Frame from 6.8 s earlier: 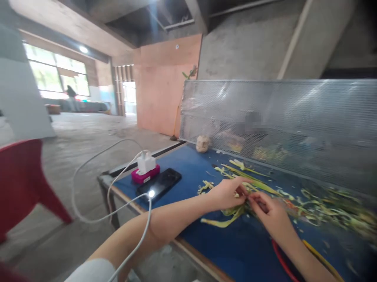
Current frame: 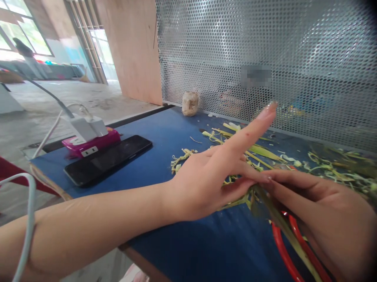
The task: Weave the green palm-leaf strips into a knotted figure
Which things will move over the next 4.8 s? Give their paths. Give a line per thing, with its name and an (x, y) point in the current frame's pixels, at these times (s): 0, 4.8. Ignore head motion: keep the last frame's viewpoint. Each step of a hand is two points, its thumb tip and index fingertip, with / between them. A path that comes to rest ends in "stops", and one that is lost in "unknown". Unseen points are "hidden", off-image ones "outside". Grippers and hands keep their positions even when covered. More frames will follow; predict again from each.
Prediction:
left hand: (262, 179)/(269, 130) (252, 186)/(272, 126)

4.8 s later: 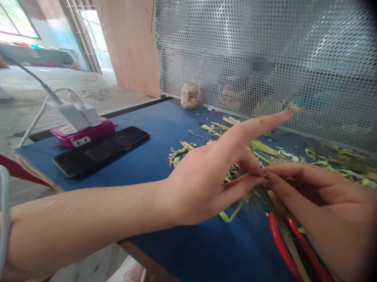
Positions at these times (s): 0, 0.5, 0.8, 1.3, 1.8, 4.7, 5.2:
partly woven green palm-leaf strips: (259, 192) (256, 191) (258, 184) (259, 181) (250, 172) (261, 184) (260, 182)
left hand: (256, 180)/(283, 115) (278, 178)/(238, 95) (259, 166)/(237, 107) (259, 173)/(242, 96) (253, 161)/(233, 103) (257, 175)/(247, 92) (258, 175)/(244, 96)

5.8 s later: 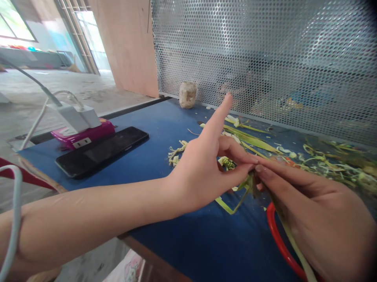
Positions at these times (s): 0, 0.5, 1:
left hand: (251, 167)/(235, 92) (253, 171)/(228, 95) (256, 167)/(223, 93)

